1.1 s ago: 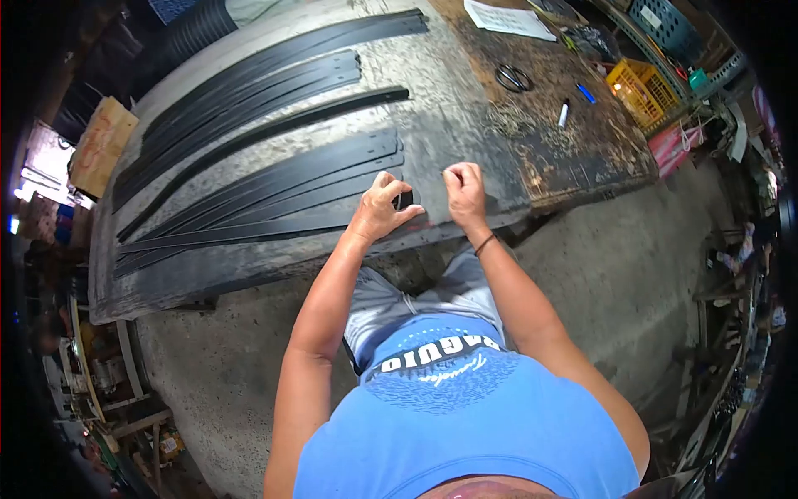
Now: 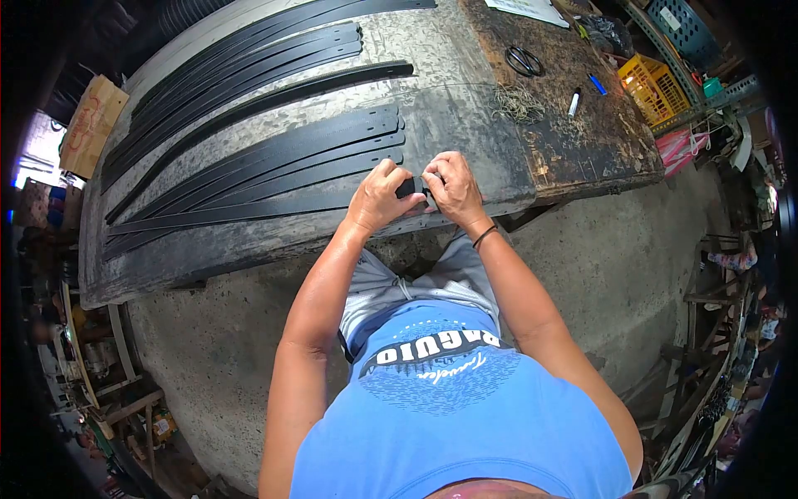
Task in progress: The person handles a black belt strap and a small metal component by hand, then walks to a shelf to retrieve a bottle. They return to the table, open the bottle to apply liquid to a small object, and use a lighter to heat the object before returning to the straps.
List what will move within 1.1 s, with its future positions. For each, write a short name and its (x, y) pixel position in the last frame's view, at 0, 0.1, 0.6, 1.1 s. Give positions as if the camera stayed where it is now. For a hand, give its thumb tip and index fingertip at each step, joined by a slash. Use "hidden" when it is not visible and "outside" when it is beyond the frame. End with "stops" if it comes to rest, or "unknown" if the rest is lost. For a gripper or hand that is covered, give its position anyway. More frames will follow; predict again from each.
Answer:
black belt strap: (259, 210) (260, 209) (264, 222) (239, 236)
left hand: (419, 199)/(408, 176) (419, 198)/(409, 176) (419, 198)/(420, 175) (401, 197)/(400, 176)
right hand: (427, 175)/(431, 172) (428, 174)/(432, 171) (452, 156)/(453, 157) (456, 151)/(460, 154)

